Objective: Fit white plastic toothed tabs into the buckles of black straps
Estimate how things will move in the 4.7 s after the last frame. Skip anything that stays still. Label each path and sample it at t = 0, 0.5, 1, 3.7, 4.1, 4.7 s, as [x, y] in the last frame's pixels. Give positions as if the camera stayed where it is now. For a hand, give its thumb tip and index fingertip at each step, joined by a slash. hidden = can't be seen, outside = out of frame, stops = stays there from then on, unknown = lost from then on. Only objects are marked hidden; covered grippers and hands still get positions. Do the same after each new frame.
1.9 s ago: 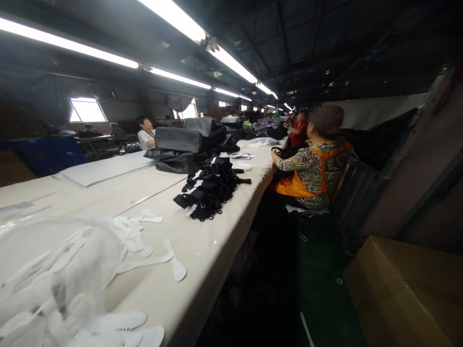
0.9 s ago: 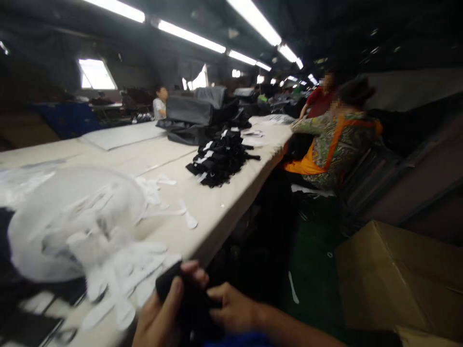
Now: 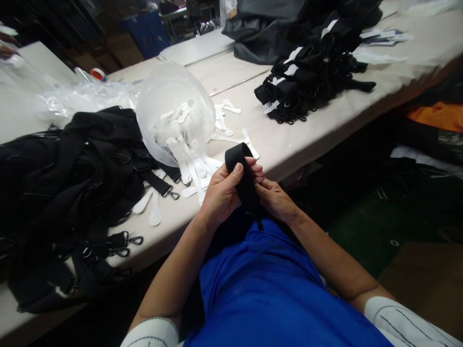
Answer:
black strap with buckle: [243, 176] [247, 189] [257, 212] hidden [225, 225] [245, 211]
white plastic toothed tab: [228, 139] [228, 139] [228, 139] [221, 139] [219, 158] [222, 212]
left hand: [243, 163]/[254, 161] [252, 173]/[260, 173] [241, 207]/[257, 175] unknown
right hand: [253, 185]/[242, 182] [251, 215]/[244, 214] [262, 226]/[252, 228] [229, 142]/[231, 138] [219, 156]/[221, 159] [241, 215]/[250, 224]

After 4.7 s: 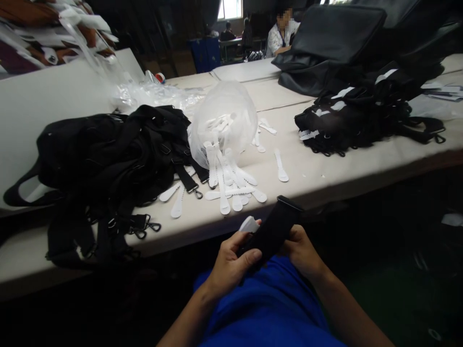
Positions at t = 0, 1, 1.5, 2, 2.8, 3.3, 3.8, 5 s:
black strap with buckle: [272, 231] hidden hidden hidden [244, 169] [279, 200] [278, 240] [261, 277]
white plastic toothed tab: [250, 226] [273, 167] [264, 169] [267, 165] [323, 223] [301, 227] [273, 252] [261, 265]
right hand: [269, 235]/[275, 247] [267, 200]/[275, 207] [268, 175]/[271, 174] [271, 168]/[274, 177] [313, 212]/[305, 213] [294, 217]/[289, 223] [277, 254]/[282, 252] [265, 264]/[264, 263]

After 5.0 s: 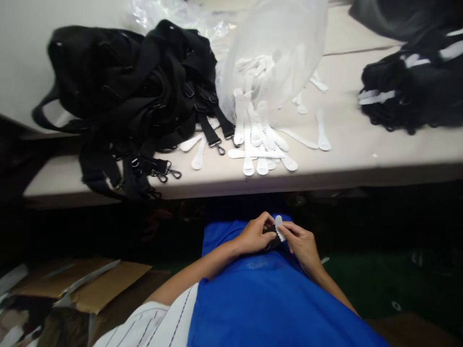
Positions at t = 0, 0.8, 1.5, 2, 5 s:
black strap with buckle: [273, 237] [274, 241] [274, 236] [282, 227] hidden
left hand: [276, 235]/[277, 227] [277, 218]/[277, 225] stops
right hand: [280, 228]/[278, 226] [279, 223]/[277, 225] [278, 224]/[281, 226] [282, 221]/[281, 232] [296, 199]/[252, 103]

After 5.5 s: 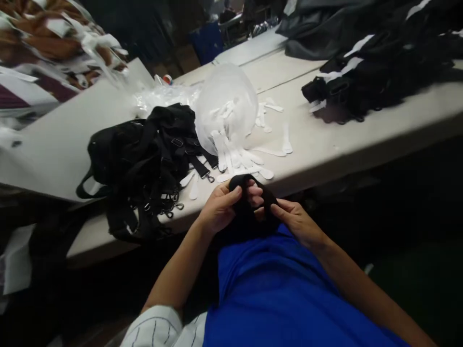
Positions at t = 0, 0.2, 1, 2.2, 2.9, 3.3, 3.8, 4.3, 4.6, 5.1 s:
black strap with buckle: [250, 188] [261, 196] [250, 200] [252, 184] [247, 191] [221, 188] [259, 228] [269, 213] [250, 208] [245, 206]
white plastic toothed tab: [269, 151] [269, 151] [269, 151] [269, 151] [269, 151] [269, 151] [269, 151] [269, 151] [269, 151] [260, 150]
left hand: [244, 188]/[252, 185] [249, 194]/[264, 194] [251, 182]/[260, 176] [263, 197]/[273, 191] [250, 192]/[245, 166] [231, 174]/[233, 175] [243, 214]/[259, 212] [268, 222]/[268, 207] [253, 213]/[258, 215] [244, 216]/[248, 215]
right hand: [270, 207]/[260, 207] [286, 210]/[279, 199] [262, 204]/[245, 214] [261, 199]/[246, 195] [250, 211]/[249, 214] [247, 224]/[248, 222] [265, 247]/[246, 255] [267, 189]/[258, 185] [263, 167]/[262, 178] [262, 153]/[263, 152]

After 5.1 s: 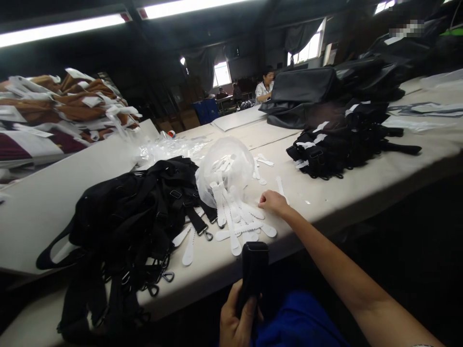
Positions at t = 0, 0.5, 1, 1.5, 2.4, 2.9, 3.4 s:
black strap with buckle: [252, 278] [266, 270] [274, 281] [293, 310] [289, 338] [286, 335] [288, 334]
white plastic toothed tab: [259, 203] [247, 261] [277, 304] [287, 311] [290, 321] [288, 319] [287, 323]
left hand: [253, 295]/[256, 291] [268, 285]/[266, 275] [273, 297]/[270, 287] [296, 332]/[292, 312] [284, 308]/[284, 313] [279, 303]/[281, 310] [277, 305]/[283, 314]
right hand: [261, 206]/[262, 206] [271, 280]/[266, 277] [287, 311]/[279, 301] [296, 319]/[290, 320] [286, 311]/[289, 313] [284, 310]/[287, 313] [280, 309]/[289, 314]

